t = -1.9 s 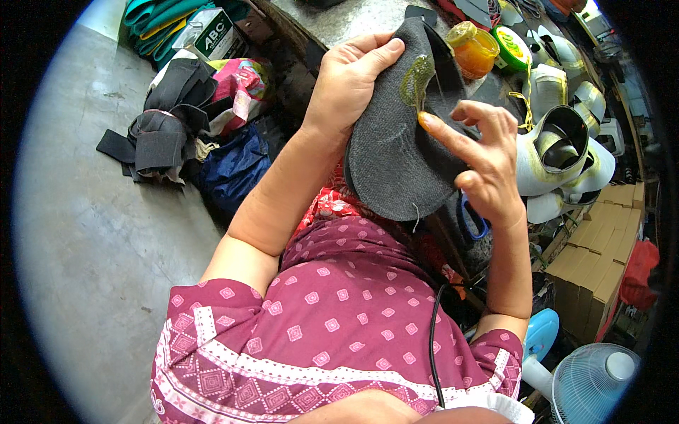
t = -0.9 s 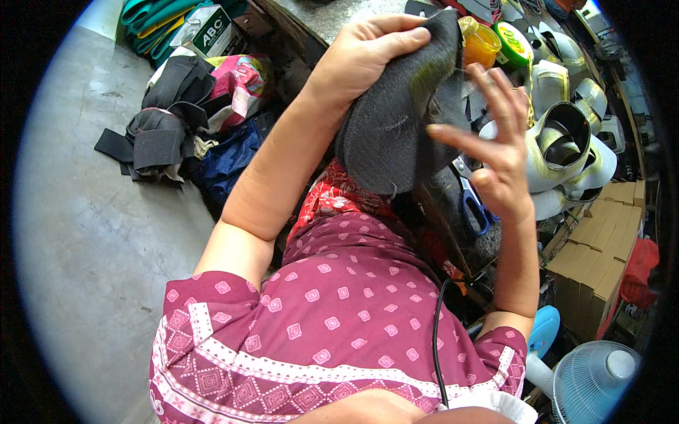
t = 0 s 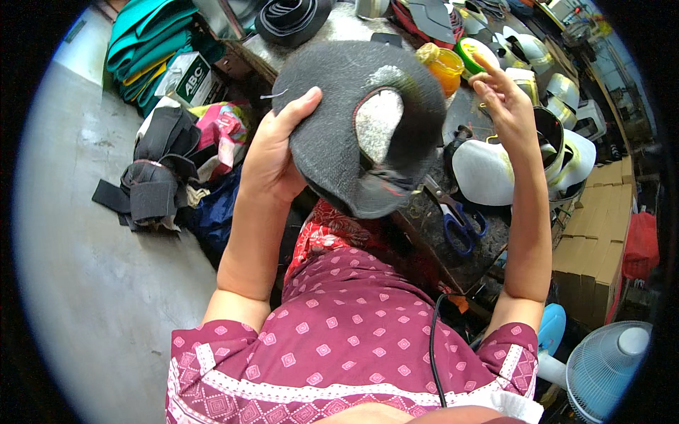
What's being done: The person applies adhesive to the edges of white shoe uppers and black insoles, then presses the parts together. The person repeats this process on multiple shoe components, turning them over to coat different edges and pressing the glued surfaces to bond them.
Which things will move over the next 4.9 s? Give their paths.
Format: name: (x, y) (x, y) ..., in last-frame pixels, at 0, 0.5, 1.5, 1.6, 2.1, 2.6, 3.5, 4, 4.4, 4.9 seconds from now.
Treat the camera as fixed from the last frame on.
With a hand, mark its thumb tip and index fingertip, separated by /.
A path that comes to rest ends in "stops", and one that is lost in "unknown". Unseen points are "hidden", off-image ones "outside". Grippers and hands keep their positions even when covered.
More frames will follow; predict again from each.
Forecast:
white shoe upper with black lining: (345, 122) (364, 118) (386, 118) (387, 122) (379, 121) (388, 113) (388, 123) (399, 113) (438, 73) (359, 121)
left hand: (313, 94)/(331, 84) (335, 99)/(341, 76) (376, 104)/(376, 84) (373, 103)/(375, 82) (370, 96)/(374, 81) (372, 94)/(378, 78) (381, 92)/(386, 79) (391, 79)/(397, 67) (380, 114)/(373, 61) (277, 104)/(283, 89)
right hand: (476, 84)/(471, 54) (482, 62)/(456, 48) (450, 145)/(406, 85) (462, 153)/(402, 90) (446, 190)/(398, 119) (480, 160)/(433, 94) (460, 203)/(411, 130) (481, 144)/(453, 91) (516, 77)/(523, 40) (491, 60)/(470, 41)

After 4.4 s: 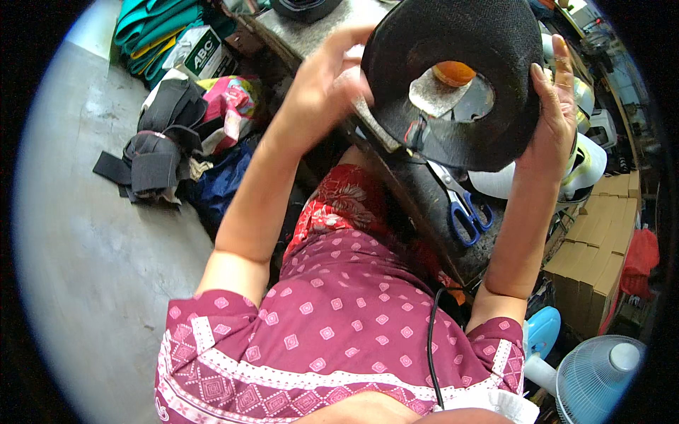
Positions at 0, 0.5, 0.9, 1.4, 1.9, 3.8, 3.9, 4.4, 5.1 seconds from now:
white shoe upper with black lining: (456, 58) (372, 98) (388, 111) (396, 123) (394, 117) (405, 142) (402, 135) (421, 107) (397, 133)
left hand: (396, 90)/(391, 38) (288, 75)/(296, 60) (314, 83)/(327, 59) (340, 78)/(356, 58) (363, 86)/(381, 70) (387, 89)/(406, 70) (385, 87)/(403, 67) (385, 71)/(402, 52) (384, 85)/(402, 64)
right hand: (535, 71)/(544, 37) (510, 53)/(491, 32) (502, 55)/(478, 39) (509, 70)/(483, 50) (534, 86)/(481, 54) (508, 159)/(432, 90) (512, 168)/(430, 102) (514, 64)/(498, 37) (501, 140)/(427, 87)

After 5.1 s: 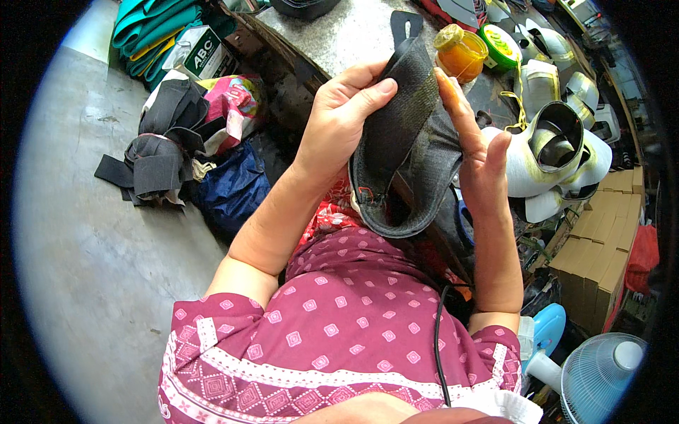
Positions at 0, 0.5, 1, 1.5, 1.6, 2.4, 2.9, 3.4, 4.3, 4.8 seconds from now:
white shoe upper with black lining: (403, 132) (402, 138) (407, 107) (338, 105) (345, 79) (421, 72) (448, 88) (393, 89) (433, 84) (385, 30)
left hand: (390, 84)/(407, 62) (398, 83)/(416, 68) (371, 89)/(389, 57) (267, 30)/(263, 3) (269, 24)/outside (407, 40)/(422, 36) (408, 56)/(423, 49) (418, 56)/(439, 54) (405, 59)/(422, 56) (375, 28)/(390, 25)
right hand: (510, 140)/(433, 84) (463, 180)/(421, 96) (505, 102)/(484, 68) (502, 53)/(475, 41) (509, 48)/(482, 34) (457, 119)/(426, 80) (458, 135)/(428, 115) (480, 131)/(455, 110) (457, 155)/(425, 141) (439, 179)/(452, 116)

